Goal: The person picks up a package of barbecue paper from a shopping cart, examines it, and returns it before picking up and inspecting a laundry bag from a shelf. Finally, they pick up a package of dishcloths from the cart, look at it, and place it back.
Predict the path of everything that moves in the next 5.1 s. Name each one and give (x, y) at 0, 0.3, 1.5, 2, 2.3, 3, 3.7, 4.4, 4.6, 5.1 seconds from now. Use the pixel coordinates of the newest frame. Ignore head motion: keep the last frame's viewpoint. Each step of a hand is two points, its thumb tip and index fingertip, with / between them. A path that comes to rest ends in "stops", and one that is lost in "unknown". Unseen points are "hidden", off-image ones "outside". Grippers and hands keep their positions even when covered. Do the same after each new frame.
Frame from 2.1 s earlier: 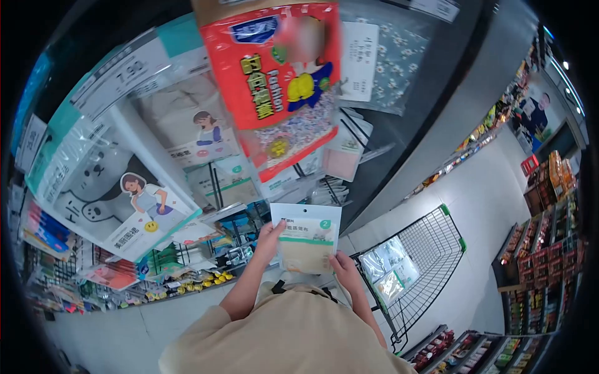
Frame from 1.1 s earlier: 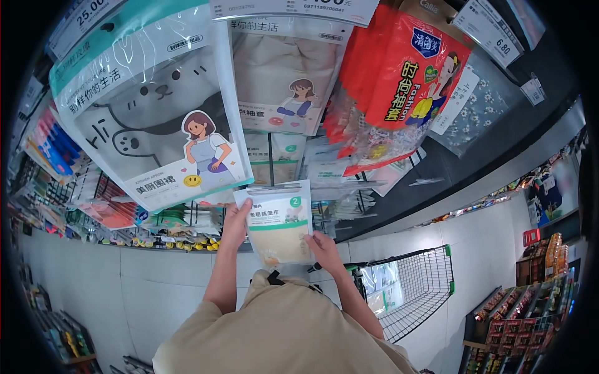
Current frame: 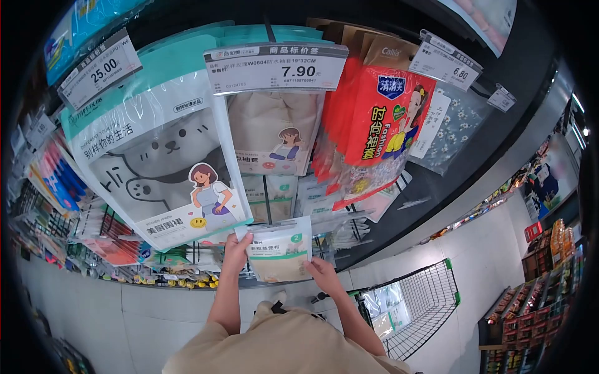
beige steamer cloth packet with green stripe: (280, 251) (279, 248) (274, 224) (271, 207) (267, 204) (274, 199) stops
left hand: (250, 234)/(254, 232) (247, 230)/(250, 225) (244, 223)/(247, 219) (235, 236)/(238, 229) (236, 238)/(241, 233) (276, 248)/(281, 243) (373, 301)/(370, 299) (381, 305)/(379, 302) stops
right hand: (306, 264)/(304, 265) (305, 259)/(303, 255) (269, 239)/(269, 221) (260, 222)/(263, 198) (260, 211)/(265, 188) (284, 252)/(284, 241) (390, 305)/(391, 303) (386, 333)/(384, 338) (383, 332)/(382, 337) (381, 331)/(384, 339)

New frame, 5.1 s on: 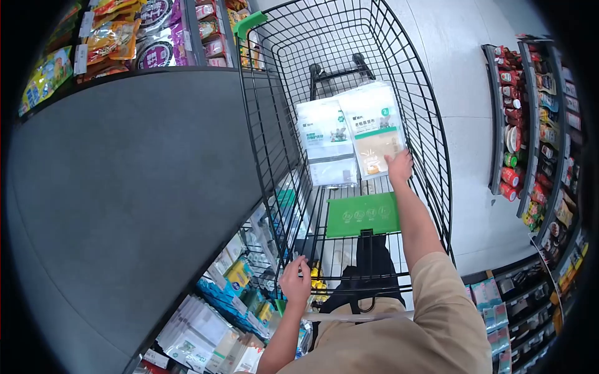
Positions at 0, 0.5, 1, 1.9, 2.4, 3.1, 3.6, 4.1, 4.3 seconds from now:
beige steamer cloth packet with green stripe: (377, 135) (379, 137) (400, 164) (240, 326) (246, 350) (238, 362) (241, 361) (236, 357) (229, 354)
left hand: (303, 263)/(303, 258) (302, 263)/(302, 259) (301, 271)/(300, 265) (226, 345)/(225, 337) (236, 364)/(233, 359) (237, 373)/(234, 370) (237, 373)/(235, 369) (234, 369)/(231, 366) (236, 364)/(235, 361)
right hand: (387, 158)/(406, 153) (397, 160)/(403, 161) (395, 189)/(396, 190) (264, 344)/(265, 337) (253, 356)/(251, 350) (230, 369)/(233, 364) (234, 366)/(235, 361) (231, 360)/(229, 353) (232, 362)/(219, 356)

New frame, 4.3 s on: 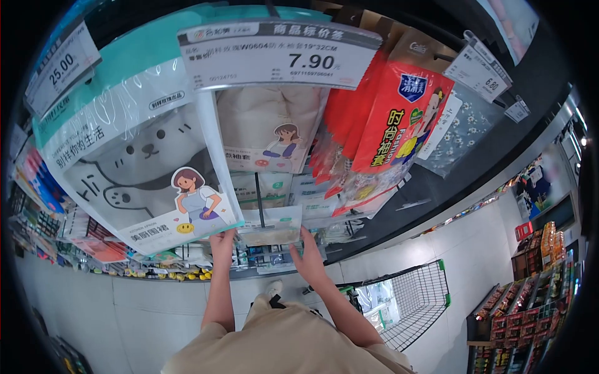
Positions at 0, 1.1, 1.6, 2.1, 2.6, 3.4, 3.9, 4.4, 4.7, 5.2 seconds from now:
beige steamer cloth packet with green stripe: (270, 228) (265, 209) (257, 205) (261, 194) stops
beige steamer cloth packet with green stripe: (384, 315) (384, 315) (384, 315) (384, 315) (384, 315) (380, 319) (381, 319) (387, 321) (395, 318) (375, 289)
left hand: (232, 226)/(233, 222) (236, 228)/(244, 220) (244, 204)/(253, 189) (274, 238)/(288, 231) (381, 302)/(384, 292) (373, 293)/(374, 287) (373, 292)/(374, 286) (375, 292)/(377, 286) (373, 292)/(374, 286) (370, 272)/(372, 275)
right hand: (292, 246)/(302, 228) (332, 271)/(344, 254) (366, 293)/(378, 283) (380, 308)/(392, 300) (395, 326)/(402, 322) (368, 327)/(370, 334) (370, 326)/(374, 334) (380, 328)/(378, 332) (388, 324)/(388, 327) (377, 316)/(380, 310)

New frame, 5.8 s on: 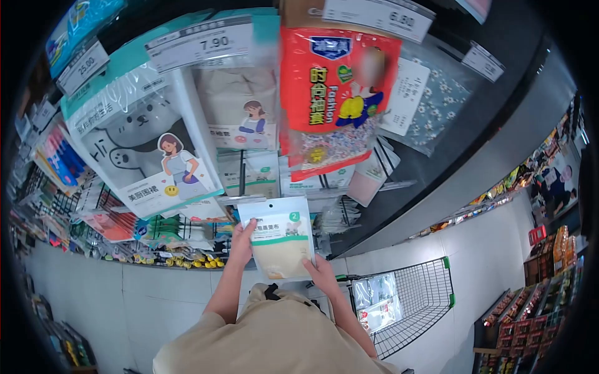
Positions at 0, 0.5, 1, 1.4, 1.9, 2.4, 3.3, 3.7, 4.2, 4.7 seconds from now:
beige steamer cloth packet with green stripe: (279, 238) (260, 232) (260, 229) (258, 225) (258, 217) (258, 205) (243, 183) (247, 185) stops
left hand: (254, 221)/(259, 218) (230, 217)/(236, 211) (227, 210)/(233, 206) (225, 205)/(230, 202) (224, 204)/(227, 201) (219, 213)/(217, 202) (247, 193)/(238, 177) (286, 221)/(281, 209) (358, 283)/(363, 275) (355, 278)/(358, 273)
right hand: (305, 261)/(304, 256) (284, 249)/(284, 246) (281, 246)/(281, 243) (277, 244)/(277, 240) (278, 227)/(279, 228) (276, 211)/(279, 214) (336, 252)/(336, 248) (376, 310)/(376, 307) (366, 314)/(368, 313) (373, 315)/(370, 316)

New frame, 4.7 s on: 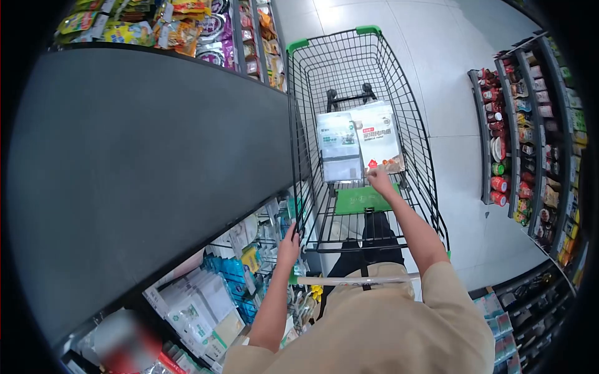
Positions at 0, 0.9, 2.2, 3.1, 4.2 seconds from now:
white mesh laundry bag packet: (340, 147) (338, 147) (275, 280) (229, 318) (212, 314)
left hand: (296, 235)/(293, 223) (298, 236)/(294, 222) (227, 288)/(237, 274) (209, 343)/(210, 336) (213, 335)/(212, 330)
right hand: (368, 176)/(369, 176) (347, 164)/(353, 164) (300, 302)/(293, 290) (228, 315)/(225, 306) (235, 305)/(223, 288)

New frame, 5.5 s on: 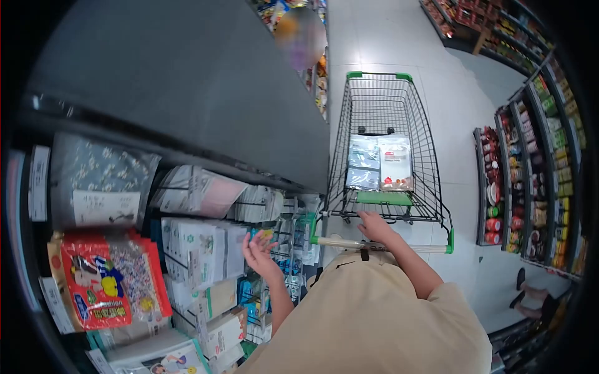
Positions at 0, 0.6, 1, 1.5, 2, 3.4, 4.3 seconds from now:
white mesh laundry bag packet: (363, 164) (363, 164) (363, 164) (363, 164) (365, 164) (368, 184) (260, 250)
left hand: (251, 243)/(249, 233) (318, 218)/(317, 215) (328, 206)/(324, 211) (328, 209)/(324, 212) (327, 211)/(325, 213) (329, 206)/(324, 202) (231, 264)/(236, 257)
right hand: (359, 227)/(359, 215) (379, 212)/(380, 203) (384, 189)/(385, 186) (378, 185)/(379, 189) (373, 187)/(382, 188) (393, 205)/(386, 195) (309, 240)/(302, 234)

